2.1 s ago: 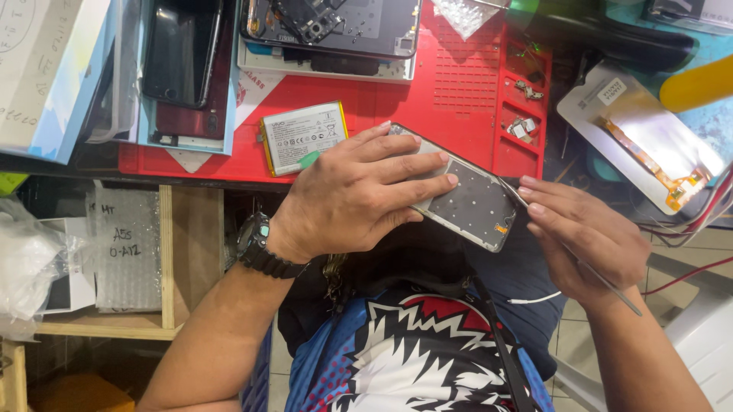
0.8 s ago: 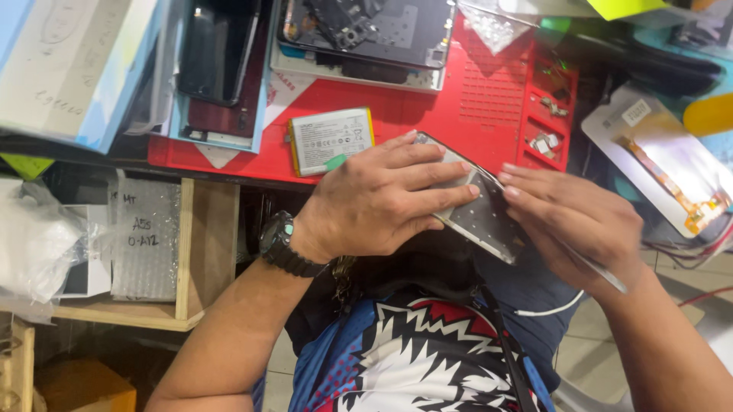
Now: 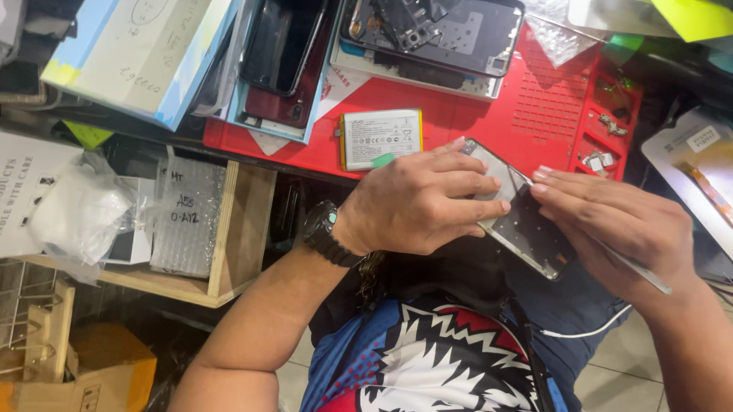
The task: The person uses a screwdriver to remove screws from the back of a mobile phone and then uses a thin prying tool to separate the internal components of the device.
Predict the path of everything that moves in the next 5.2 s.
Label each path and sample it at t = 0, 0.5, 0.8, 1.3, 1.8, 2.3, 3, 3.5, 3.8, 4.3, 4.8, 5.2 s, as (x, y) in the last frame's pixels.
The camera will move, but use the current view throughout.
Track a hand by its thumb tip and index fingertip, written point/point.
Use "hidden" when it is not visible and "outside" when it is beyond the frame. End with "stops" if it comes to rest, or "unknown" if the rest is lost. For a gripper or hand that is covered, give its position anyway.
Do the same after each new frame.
thin metal prying tool: (589, 235) (553, 198) (568, 207) (542, 189) (548, 185) (521, 205) (540, 195) (549, 194) (575, 190) (644, 235) (641, 232) (613, 244)
left hand: (477, 238)/(505, 209) (472, 239)/(501, 212) (475, 238)/(499, 211) (474, 222)/(490, 204) (468, 222)/(475, 202) (470, 222)/(483, 202) (472, 221)/(480, 203) (471, 223)/(471, 202) stops
right hand: (547, 209)/(538, 189) (517, 178)/(504, 156) (525, 190)/(516, 163) (503, 172)/(490, 148) (507, 166)/(496, 145) (489, 190)/(472, 166) (497, 183)/(483, 164) (513, 174)/(504, 153) (529, 172)/(515, 151) (595, 211)/(583, 187) (577, 207)/(565, 182) (556, 218)/(545, 194)

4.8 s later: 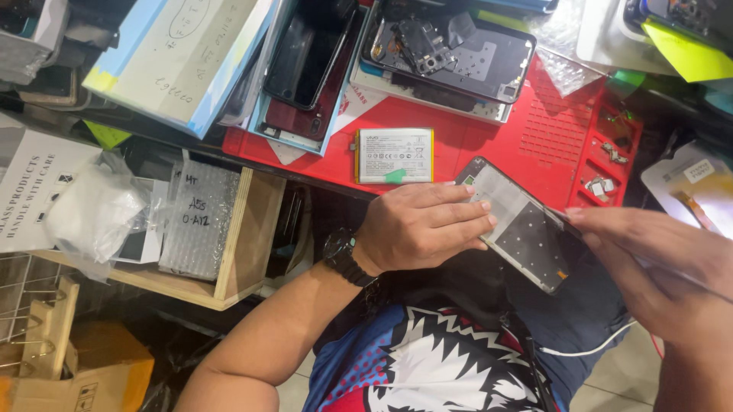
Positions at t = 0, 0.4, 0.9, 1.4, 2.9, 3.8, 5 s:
gray and black phone midframe: (518, 224) (514, 227) (514, 224) (523, 226) (516, 224) (504, 216) (483, 234)
thin metal prying tool: (645, 257) (619, 268) (581, 257) (651, 317) (561, 210) (631, 243) (591, 294)
left hand: (480, 243)/(487, 223) (481, 245)/(488, 223) (486, 245)/(493, 224) (484, 243)/(492, 225) (483, 241)/(489, 225) (519, 266)/(547, 248) (533, 276)/(509, 191)
right hand: (585, 231)/(575, 208) (565, 241)/(556, 218) (544, 218)/(540, 194) (601, 272)/(600, 248) (524, 194)/(511, 172) (571, 208)/(571, 183) (560, 260)/(560, 239)

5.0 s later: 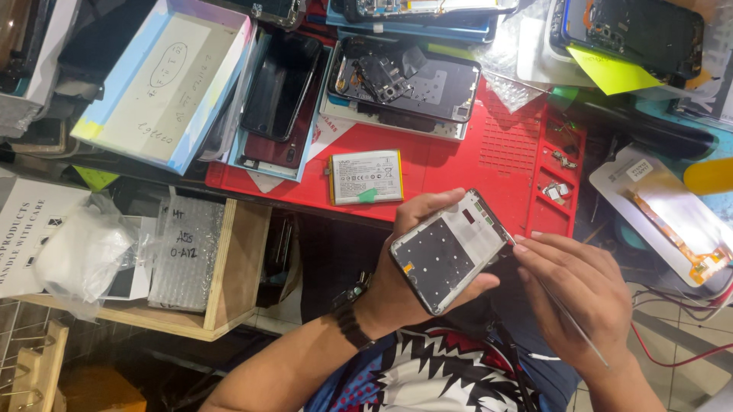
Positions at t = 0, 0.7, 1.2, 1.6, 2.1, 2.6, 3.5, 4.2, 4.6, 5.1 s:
thin metal prying tool: (555, 300) (552, 290) (558, 258) (548, 252) (539, 249) (562, 275) (581, 316) (564, 310) (562, 312) (538, 248)
left hand: (498, 287)/(467, 209) (491, 281)/(449, 205) (488, 282)/(451, 206) (490, 281)/(442, 207) (489, 280)/(451, 210) (489, 282)/(447, 209) (489, 282)/(449, 214) stops
right hand: (526, 270)/(522, 250) (515, 249)/(510, 230) (519, 227)/(512, 205) (506, 224)/(502, 200) (506, 227)/(495, 206) (524, 252)/(511, 230) (544, 280)/(538, 258) (533, 275)/(526, 252) (532, 276)/(524, 255) (502, 229)/(493, 207)

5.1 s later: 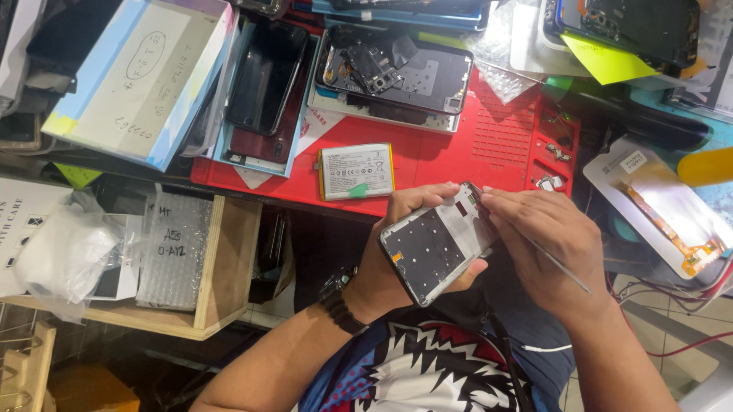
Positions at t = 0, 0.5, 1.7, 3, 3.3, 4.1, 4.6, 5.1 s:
gray and black phone midframe: (440, 244) (440, 238) (488, 212) stops
thin metal prying tool: (531, 240) (565, 245) (623, 295) (613, 298) (613, 299) (613, 302) (622, 295) (612, 293)
left hand: (483, 271)/(446, 204) (479, 272)/(440, 194) (452, 230)/(462, 196) (444, 235)/(457, 200) stops
right hand: (496, 221)/(487, 198) (522, 217)/(512, 195) (586, 255)/(582, 243) (575, 258)/(571, 240) (579, 259)/(576, 241) (579, 258)/(574, 241) (578, 256)/(571, 235) (570, 257)/(567, 236)

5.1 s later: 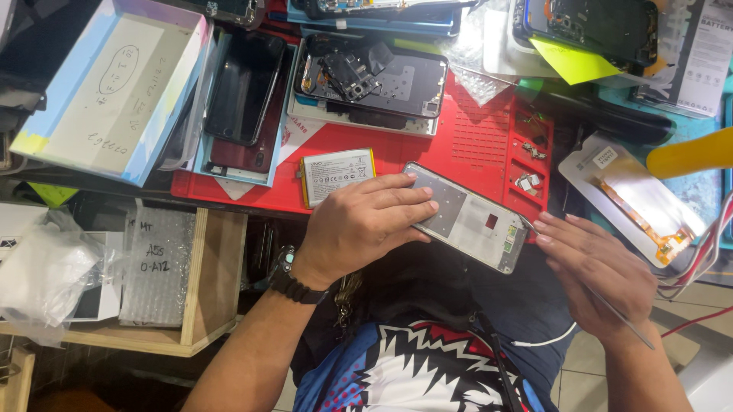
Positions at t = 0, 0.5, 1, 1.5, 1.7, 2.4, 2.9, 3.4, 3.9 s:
thin metal prying tool: (586, 285) (575, 275) (563, 260) (529, 236) (533, 233) (476, 195) (481, 189) (596, 258) (602, 250)
right hand: (546, 252)/(541, 233) (535, 247)/(529, 227) (518, 234)/(507, 214) (488, 220)/(476, 199) (490, 221)/(478, 200) (447, 192)/(430, 172) (449, 189)/(432, 169) (545, 240)/(528, 217) (555, 232)/(545, 219)

